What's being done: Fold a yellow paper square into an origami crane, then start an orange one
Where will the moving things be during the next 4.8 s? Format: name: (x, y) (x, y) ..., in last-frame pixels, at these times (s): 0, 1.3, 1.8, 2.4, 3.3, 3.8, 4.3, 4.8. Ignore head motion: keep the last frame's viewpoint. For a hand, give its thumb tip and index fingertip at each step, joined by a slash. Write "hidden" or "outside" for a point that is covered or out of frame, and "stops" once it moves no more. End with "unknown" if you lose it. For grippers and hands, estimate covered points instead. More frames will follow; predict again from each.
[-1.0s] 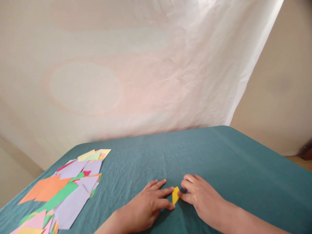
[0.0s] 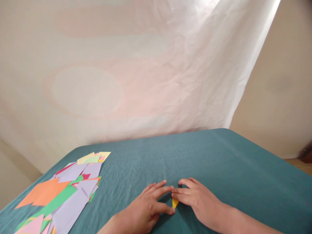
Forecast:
folded yellow origami paper: (175, 201) (176, 197) (176, 199) (176, 201) (173, 205) (167, 170) stops
left hand: (155, 214)/(178, 216) (155, 215)/(178, 216) (156, 215)/(178, 217) (153, 194)/(163, 198) (169, 213)/(178, 194) (166, 176)/(164, 171) (167, 174)/(164, 177) (169, 176)/(164, 180)
right hand: (183, 201)/(171, 198) (181, 211)/(176, 208) (185, 200)/(180, 201) (188, 185)/(177, 186) (182, 208)/(179, 202) (172, 172)/(172, 172) (170, 178)/(170, 174) (170, 175)/(168, 173)

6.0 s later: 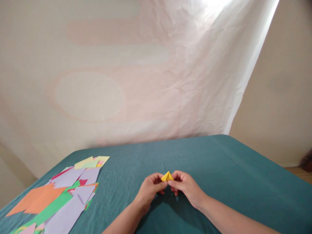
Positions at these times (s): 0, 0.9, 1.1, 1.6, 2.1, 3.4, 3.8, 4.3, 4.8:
folded yellow origami paper: (167, 177) (167, 181) (168, 178) (164, 176) (168, 180) (167, 182) (166, 182) (167, 184) (168, 186)
left hand: (169, 183)/(167, 182) (169, 181)/(167, 183) (166, 181)/(163, 176) (163, 177)/(163, 179) (166, 179)/(166, 183) (165, 180)/(164, 179) (162, 176)/(161, 177) (163, 181)/(163, 180) (164, 185)/(164, 183)
right hand: (169, 182)/(172, 183) (167, 184)/(172, 188) (168, 182)/(173, 185) (170, 178)/(168, 180) (169, 180)/(171, 184) (173, 183)/(170, 177) (172, 184)/(171, 177) (172, 182)/(170, 178) (172, 182)/(172, 183)

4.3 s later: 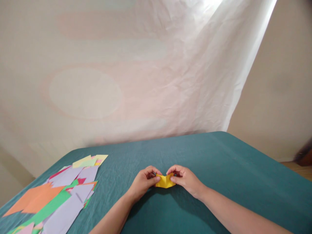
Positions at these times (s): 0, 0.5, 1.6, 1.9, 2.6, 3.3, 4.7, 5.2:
right hand: (170, 179)/(168, 175) (170, 179)/(170, 179) (169, 181)/(166, 177) (170, 182)/(165, 177) (167, 184)/(164, 180) (167, 186)/(164, 184) (167, 186)/(165, 185) (166, 185)/(164, 187)

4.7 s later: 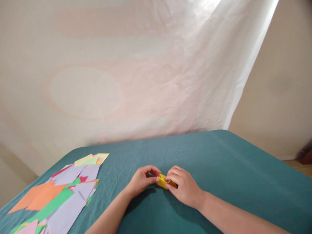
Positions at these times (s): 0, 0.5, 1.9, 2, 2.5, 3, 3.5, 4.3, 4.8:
folded yellow origami paper: (163, 181) (163, 183) (164, 186) (163, 186) (164, 186) (163, 179) (165, 175) stops
left hand: (159, 180)/(160, 176) (160, 181)/(163, 181) (162, 180)/(164, 183) (162, 180)/(164, 182) (162, 179)/(163, 183) (158, 174)/(160, 170) (164, 180)/(168, 169) (165, 176)/(169, 173) (163, 174)/(168, 177)
right hand: (168, 184)/(166, 183) (167, 183)/(165, 185) (168, 183)/(167, 187) (167, 182)/(166, 186) (166, 182)/(167, 185) (169, 176)/(169, 180) (170, 176)/(169, 180) (170, 176)/(167, 173) (170, 175)/(169, 177)

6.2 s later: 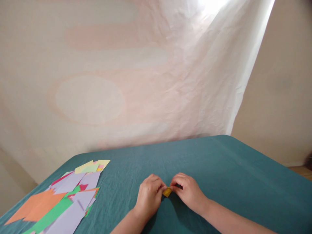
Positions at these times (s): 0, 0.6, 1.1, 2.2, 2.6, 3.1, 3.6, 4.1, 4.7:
folded yellow origami paper: (167, 192) (166, 182) (165, 181) (168, 186) stops
left hand: (163, 186)/(165, 193) (164, 182)/(164, 183) (160, 185)/(162, 174) (161, 187)/(165, 182) (161, 185)/(163, 186) (162, 190)/(166, 186) (162, 190)/(167, 184) (162, 189)/(167, 185) (164, 189)/(167, 188)
right hand: (172, 187)/(172, 190) (173, 184)/(172, 185) (176, 181)/(174, 183) (177, 183)/(172, 181) (174, 186)/(174, 190) (175, 188)/(169, 185) (175, 188)/(169, 184) (173, 187)/(168, 183) (171, 187)/(169, 188)

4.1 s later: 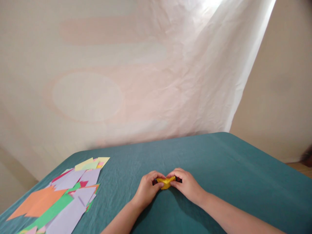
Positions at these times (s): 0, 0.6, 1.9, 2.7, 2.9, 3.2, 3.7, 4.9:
right hand: (172, 183)/(167, 179) (170, 182)/(168, 183) (169, 185)/(169, 187) (172, 181)/(167, 180) (173, 180)/(168, 177) (173, 179)/(170, 177) (172, 177)/(171, 175) (171, 181)/(168, 183)

